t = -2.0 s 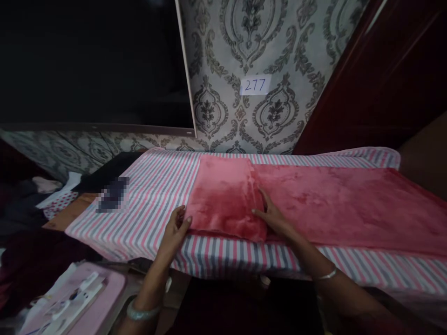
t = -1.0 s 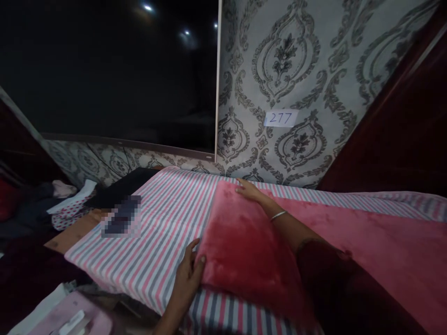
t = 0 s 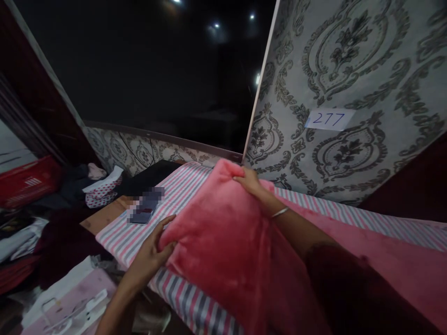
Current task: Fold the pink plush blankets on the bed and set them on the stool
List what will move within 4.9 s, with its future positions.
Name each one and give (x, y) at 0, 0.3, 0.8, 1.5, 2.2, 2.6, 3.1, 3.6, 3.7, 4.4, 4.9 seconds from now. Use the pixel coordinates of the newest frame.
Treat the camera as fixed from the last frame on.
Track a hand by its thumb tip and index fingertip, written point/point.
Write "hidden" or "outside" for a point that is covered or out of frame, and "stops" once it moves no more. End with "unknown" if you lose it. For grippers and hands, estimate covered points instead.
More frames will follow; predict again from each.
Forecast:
pink plush blanket: (314, 256) (307, 265) (322, 274) (320, 273) (332, 282) (322, 270) (319, 266) (319, 266) (319, 266) (317, 264) (318, 271)
left hand: (180, 241)/(176, 219) (174, 239)/(170, 223) (243, 295)/(254, 269) (239, 291)/(252, 274) (245, 286)/(255, 279) (247, 292)/(255, 285) (236, 235)/(237, 217) (224, 208)/(225, 199) (230, 193)/(231, 184) stops
right hand: (235, 178)/(237, 174) (239, 188)/(241, 188) (257, 191)/(257, 186) (264, 193)/(264, 187) unknown

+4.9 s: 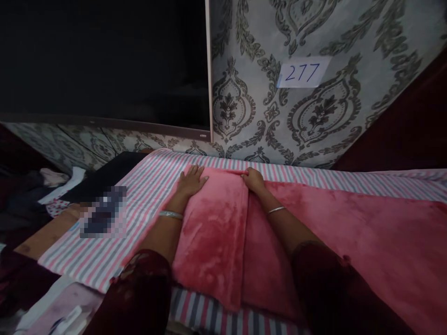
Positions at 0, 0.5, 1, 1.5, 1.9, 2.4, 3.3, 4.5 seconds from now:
pink plush blanket: (293, 237) (298, 236) (295, 235) (298, 232) (298, 232) (298, 232) (298, 232) (255, 204)
right hand: (242, 175)/(242, 174) (241, 169)/(244, 167) (243, 174)/(243, 170) (220, 189)/(233, 177) (221, 186)/(234, 175) (206, 224)/(221, 199) (261, 276)/(259, 246) outside

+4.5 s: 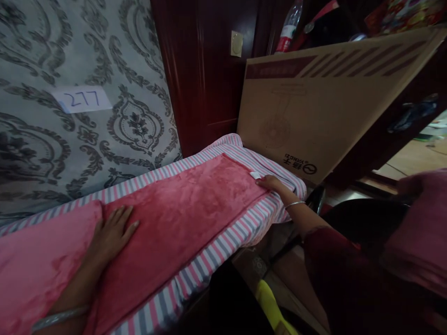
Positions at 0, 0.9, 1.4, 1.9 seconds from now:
pink plush blanket: (143, 231) (158, 243) (160, 253) (161, 252)
left hand: (135, 223)/(132, 207) (139, 227)/(135, 212) (140, 211)/(134, 201) (142, 210)/(134, 200)
right hand: (258, 181)/(262, 182) (237, 161)/(241, 167) (234, 163)/(237, 166) (228, 158)/(235, 163)

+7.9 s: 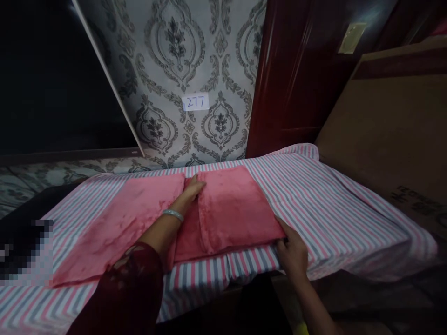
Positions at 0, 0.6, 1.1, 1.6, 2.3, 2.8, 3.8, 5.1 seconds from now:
right hand: (280, 240)/(275, 218) (280, 239)/(276, 219) (280, 239)/(276, 220) (280, 239)/(276, 220) (278, 240)/(275, 220) (278, 240)/(274, 221) (278, 240)/(272, 219) (244, 226)/(241, 207)

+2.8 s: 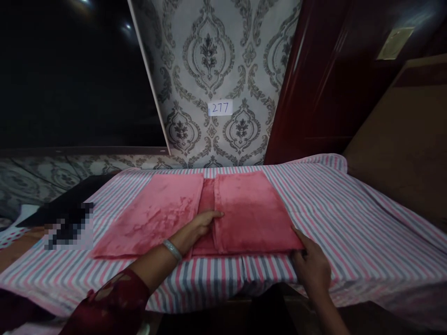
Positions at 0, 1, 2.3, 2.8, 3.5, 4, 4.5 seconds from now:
right hand: (297, 249)/(292, 228) (296, 249)/(290, 227) (260, 229)/(258, 210) (263, 232)/(259, 213) (235, 228)/(229, 218) (218, 248)/(211, 230) (219, 245)/(212, 227)

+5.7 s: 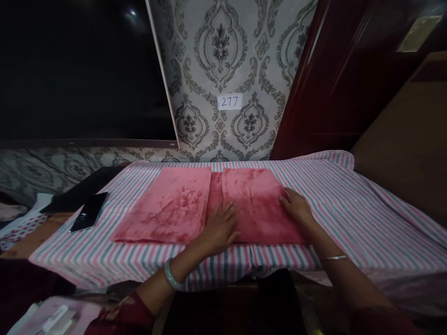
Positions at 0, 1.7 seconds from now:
pink plush blanket: (215, 205) (167, 214)
left hand: (238, 232)/(240, 213) (132, 190)/(145, 190)
right hand: (278, 197)/(279, 188) (137, 192)/(143, 187)

